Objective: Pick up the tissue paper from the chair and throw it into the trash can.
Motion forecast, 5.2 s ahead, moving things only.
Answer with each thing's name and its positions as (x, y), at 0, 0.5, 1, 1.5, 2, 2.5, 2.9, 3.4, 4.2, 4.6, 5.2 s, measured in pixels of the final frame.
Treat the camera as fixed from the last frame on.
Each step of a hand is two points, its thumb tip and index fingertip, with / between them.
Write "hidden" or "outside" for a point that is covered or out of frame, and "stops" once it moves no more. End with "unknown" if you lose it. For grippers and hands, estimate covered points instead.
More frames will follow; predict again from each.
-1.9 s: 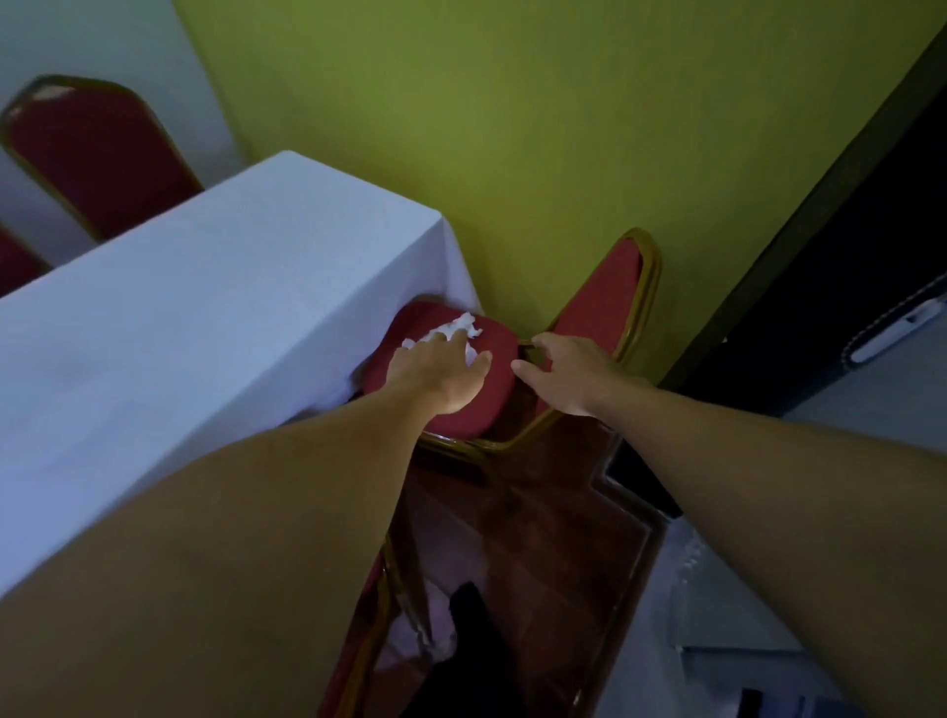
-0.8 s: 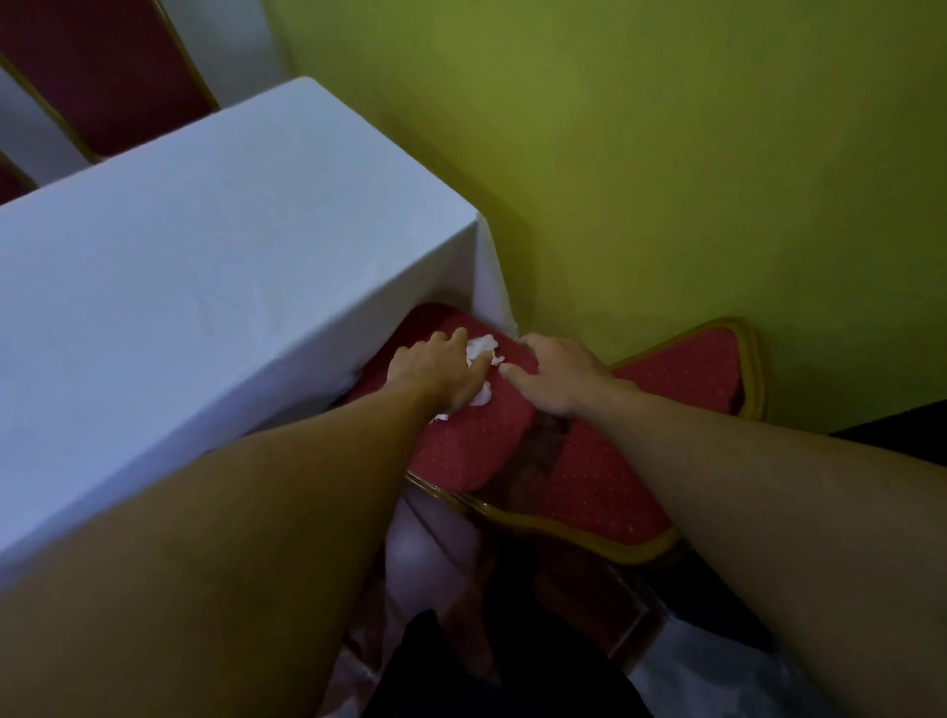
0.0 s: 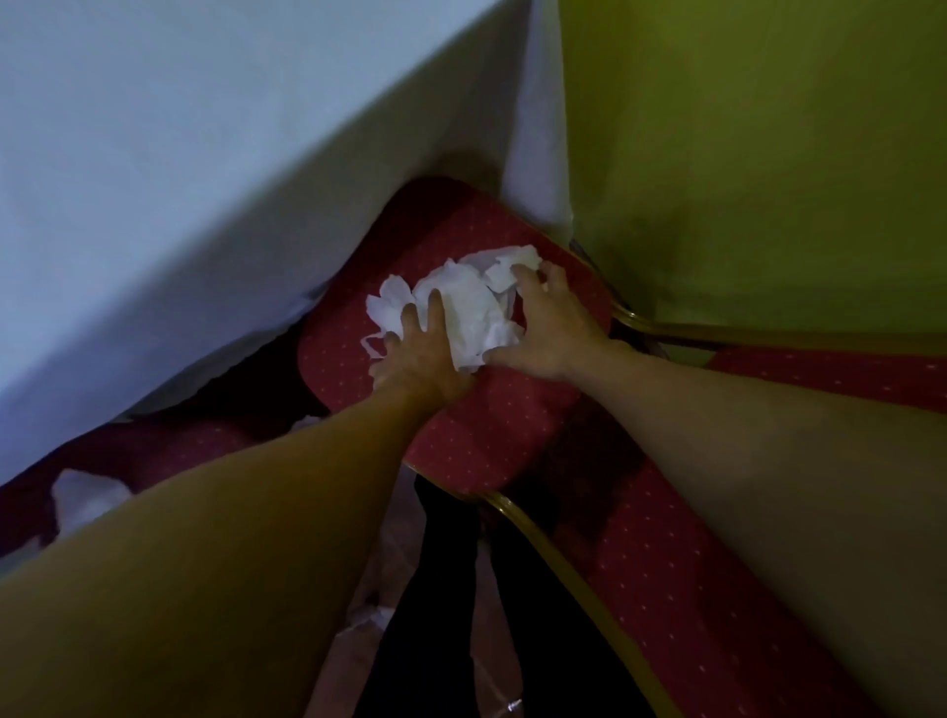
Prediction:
crumpled white tissue paper: (463, 303) (464, 315) (425, 385) (293, 472) (90, 549) (130, 554) (65, 593) outside outside hidden outside
crumpled white tissue paper: (81, 500) (81, 500) (81, 500) (81, 500) (0, 630) (66, 592) hidden hidden hidden hidden hidden
left hand: (485, 365)/(432, 288) (462, 354)/(440, 312) (411, 429)/(403, 379) (273, 517)/(246, 480) (95, 592)/(50, 589) (118, 600)/(117, 581) (56, 646)/(34, 628) outside unknown
right hand: (481, 358)/(514, 264) (448, 365)/(457, 289) (409, 400)/(399, 370) (281, 516)/(265, 492) (99, 594)/(34, 525) (143, 584)/(135, 561) (72, 642)/(65, 625) outside unknown

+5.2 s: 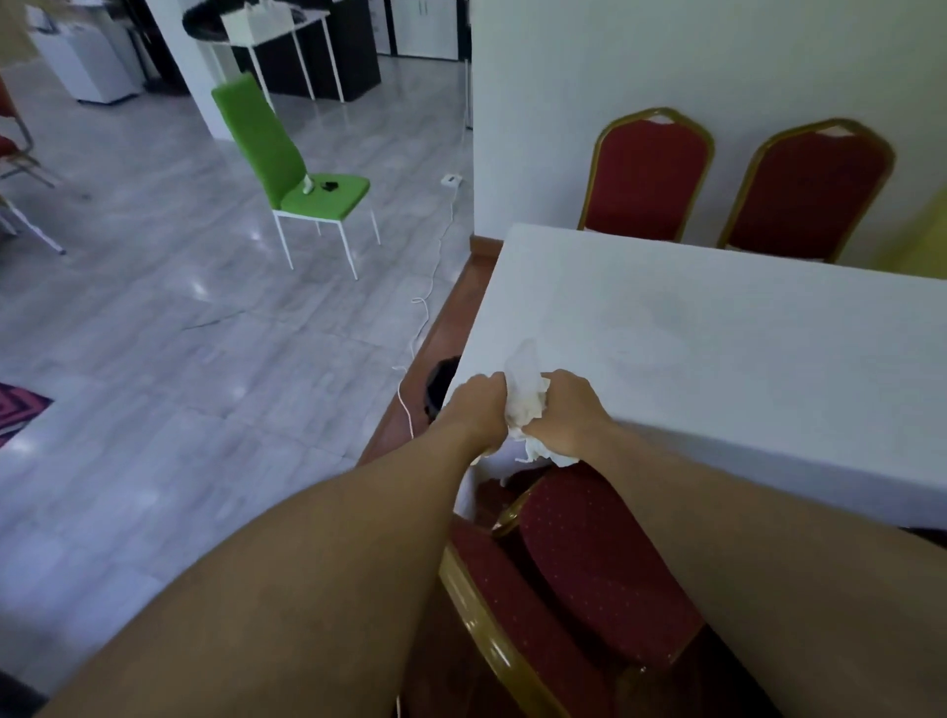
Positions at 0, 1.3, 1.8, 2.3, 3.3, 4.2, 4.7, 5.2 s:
crumpled white tissue paper: (524, 395) (456, 313) (419, 269) (436, 260) (457, 364) (466, 350) (454, 363) (454, 363)
left hand: (482, 417)/(496, 397) (430, 313)/(440, 310) (394, 269)/(400, 270) (418, 255)/(420, 254) (458, 337)/(454, 344) (461, 331)/(459, 334) (464, 259)/(468, 271) (485, 203)/(486, 211)
right hand: (522, 419)/(527, 411) (444, 319)/(443, 317) (396, 269)/(396, 267) (420, 264)/(418, 260) (448, 353)/(456, 353) (468, 351)/(469, 350) (463, 282)/(475, 279) (475, 220)/(499, 214)

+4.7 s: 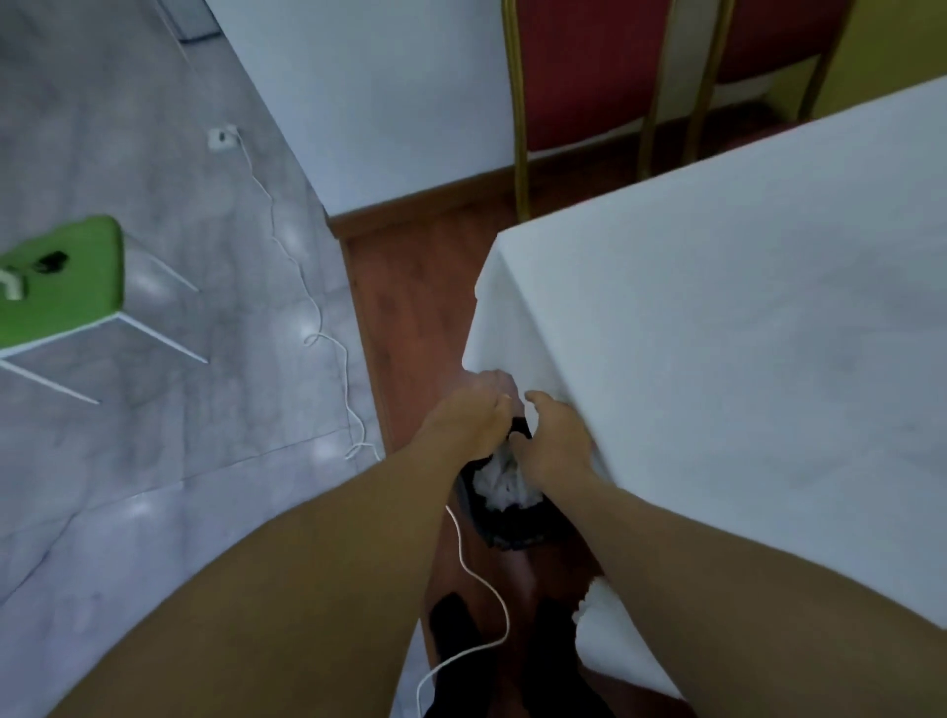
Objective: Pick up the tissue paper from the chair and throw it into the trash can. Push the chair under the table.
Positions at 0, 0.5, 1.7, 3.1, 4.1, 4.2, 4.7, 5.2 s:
left hand: (506, 395)/(508, 396) (606, 333)/(570, 322) unknown
right hand: (520, 427)/(524, 399) (583, 375)/(606, 315) outside unknown

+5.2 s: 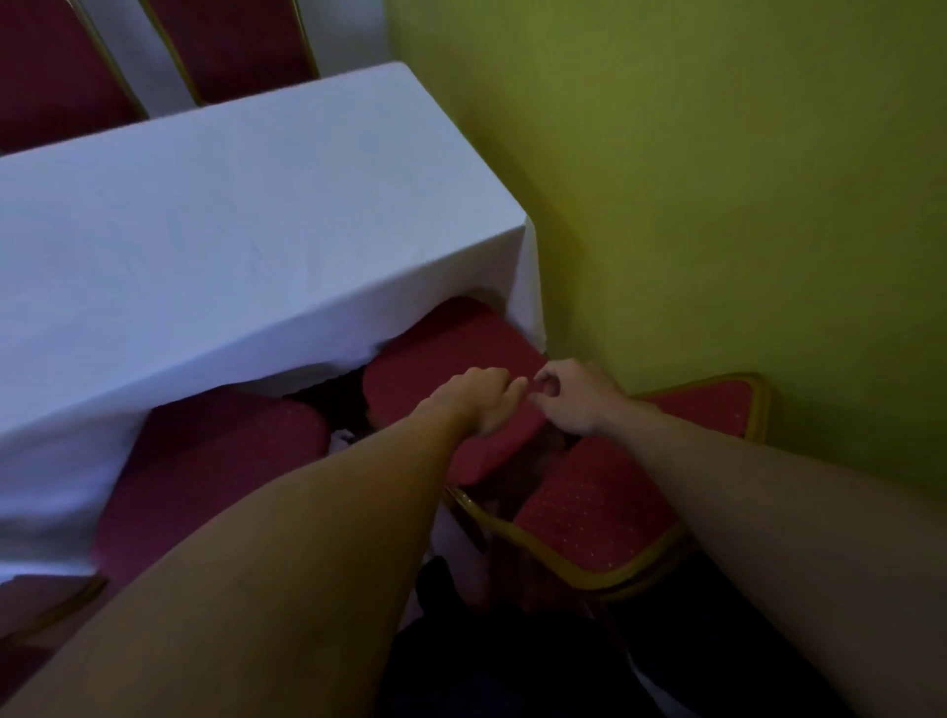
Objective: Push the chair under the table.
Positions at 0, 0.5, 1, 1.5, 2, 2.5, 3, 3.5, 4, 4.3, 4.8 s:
red chair with gold frame: (503, 437) (503, 437) (522, 425) (513, 421) (489, 419) (486, 421) (489, 421) (457, 402) stops
left hand: (522, 379)/(505, 397) (533, 446)/(516, 468) (570, 484)/(533, 506) (548, 470)/(500, 501) (483, 477)/(448, 503) (478, 480)/(448, 511) (487, 482)/(454, 507) (470, 460)/(434, 457) (305, 491)/(280, 468) (178, 541)/(151, 513) (99, 543)/(73, 520)
right hand: (525, 394)/(532, 384) (570, 407)/(571, 396) (618, 414)/(632, 399) (605, 422)/(627, 413) (565, 431)/(601, 421) (566, 430)/(603, 415) (570, 432)/(608, 426) (522, 435)/(537, 412) (329, 482)/(357, 444) (219, 542)/(262, 495) (146, 540)/(201, 477)

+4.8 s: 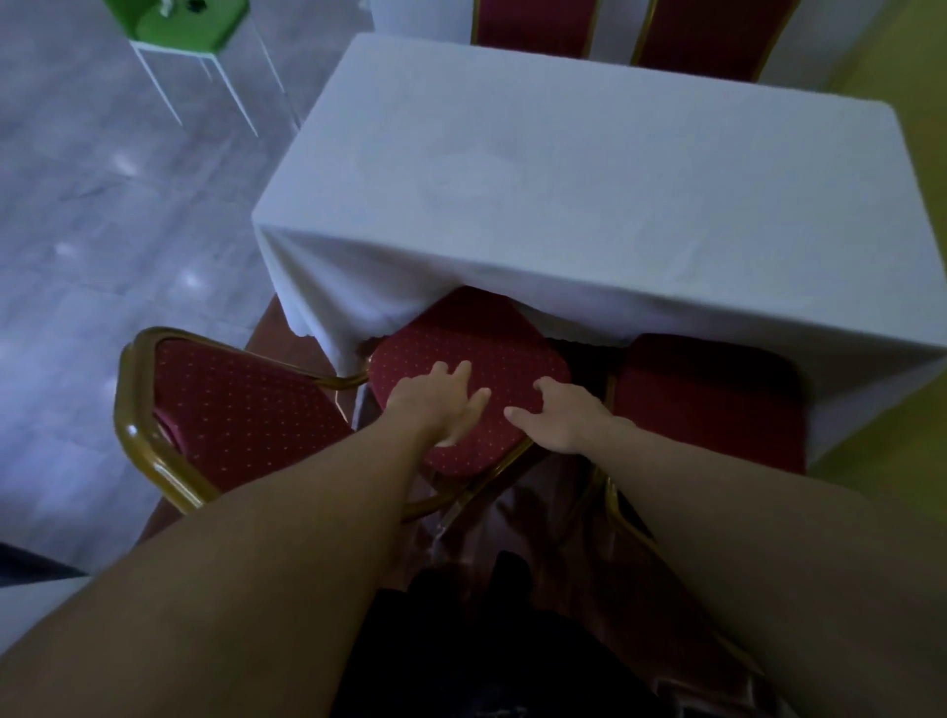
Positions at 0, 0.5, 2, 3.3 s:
red chair with gold frame: (407, 407) (407, 407) (450, 443) (472, 446)
left hand: (487, 386)/(463, 353) (397, 365)/(386, 347) (352, 452)/(321, 443) (407, 475)/(356, 474)
right hand: (502, 405)/(537, 381) (417, 401)/(457, 400) (434, 483)/(490, 516) (488, 495)/(540, 520)

